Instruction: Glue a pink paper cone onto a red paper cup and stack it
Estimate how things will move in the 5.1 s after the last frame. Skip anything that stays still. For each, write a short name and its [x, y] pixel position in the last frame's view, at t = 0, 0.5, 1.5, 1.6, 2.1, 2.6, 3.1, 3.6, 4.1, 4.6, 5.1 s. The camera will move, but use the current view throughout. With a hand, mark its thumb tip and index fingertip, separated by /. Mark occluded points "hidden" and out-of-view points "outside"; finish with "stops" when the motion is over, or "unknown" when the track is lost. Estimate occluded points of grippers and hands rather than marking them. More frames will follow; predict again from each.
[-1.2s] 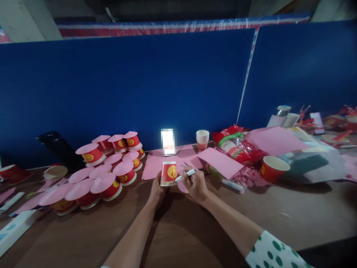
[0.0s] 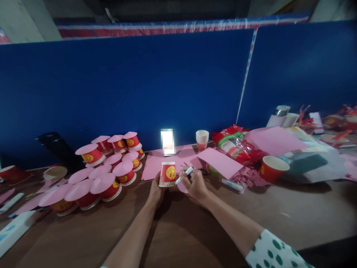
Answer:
red paper cup with gold emblem: [168, 174] [160, 170] [164, 172] stops
left hand: [171, 180]/[168, 170] [163, 176]/[164, 168] [172, 180]/[174, 175] [175, 181]/[173, 175] [167, 181]/[159, 166] [164, 183]/[160, 167] [163, 184]/[160, 166] [165, 181]/[159, 166] [166, 180]/[161, 166] [164, 181]/[160, 168] [164, 182]/[160, 167]
right hand: [182, 171]/[182, 178] [174, 182]/[171, 178] [178, 180]/[176, 180] [181, 178]/[178, 178] [181, 179]/[178, 179] [177, 181]/[176, 182] [174, 182]/[174, 182] [175, 182]/[174, 181] [175, 182]/[173, 182] [175, 181]/[174, 181] [178, 180]/[174, 177]

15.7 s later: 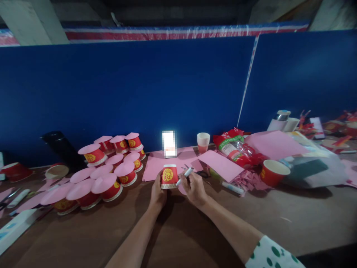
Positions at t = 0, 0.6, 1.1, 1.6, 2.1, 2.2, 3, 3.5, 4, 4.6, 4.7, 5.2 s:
white glue pen: [185, 176] [185, 175] [186, 175] [185, 175] [187, 174] [189, 173] [182, 179] [181, 180] [178, 189] [185, 179] [185, 179] [184, 183]
left hand: [166, 182]/[166, 169] [166, 181]/[165, 169] [167, 180]/[166, 169] [167, 180]/[165, 169] [168, 181]/[163, 169] [168, 181]/[163, 169] [170, 180]/[170, 175] [170, 182]/[159, 166] [167, 183]/[165, 168] [165, 185]/[162, 168] stops
right hand: [182, 175]/[181, 179] [182, 174]/[181, 179] [183, 173]/[182, 178] [183, 174]/[182, 178] [184, 173]/[183, 177] [186, 172]/[183, 176] [178, 183]/[175, 181] [179, 183]/[175, 180] [175, 185]/[172, 184] [181, 179]/[178, 175] [182, 179]/[178, 175] [177, 183]/[175, 184]

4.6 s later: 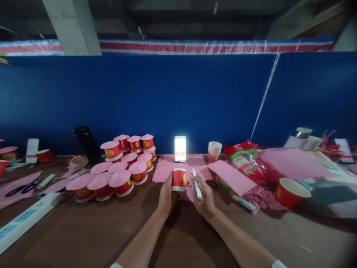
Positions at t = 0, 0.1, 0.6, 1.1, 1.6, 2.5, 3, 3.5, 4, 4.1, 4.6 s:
right hand: [193, 184]/[191, 180] [194, 184]/[191, 180] [189, 188]/[186, 189] [188, 188]/[185, 190] [187, 188]/[185, 190] [188, 185]/[186, 187] [189, 185]/[186, 187] [189, 186]/[186, 190] [189, 184]/[187, 188] stops

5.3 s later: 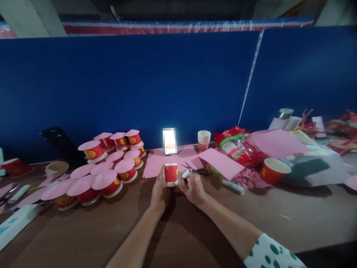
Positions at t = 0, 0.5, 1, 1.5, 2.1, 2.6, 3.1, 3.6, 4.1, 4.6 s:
red paper cup with gold emblem: [171, 174] [171, 174] [171, 174] [170, 175] [171, 175] [168, 171] [165, 171] [167, 170] stops
left hand: [168, 181]/[164, 164] [168, 181]/[166, 165] [168, 181]/[165, 166] [168, 180]/[163, 165] [168, 181]/[165, 166] [167, 177]/[162, 165] [166, 173]/[168, 166] [169, 177]/[164, 167] [169, 180]/[161, 163] [163, 178]/[162, 165]
right hand: [178, 176]/[179, 182] [181, 174]/[180, 178] [181, 174]/[181, 181] [181, 173]/[181, 180] [183, 172]/[181, 177] [183, 172]/[181, 170] [175, 183]/[175, 173] stops

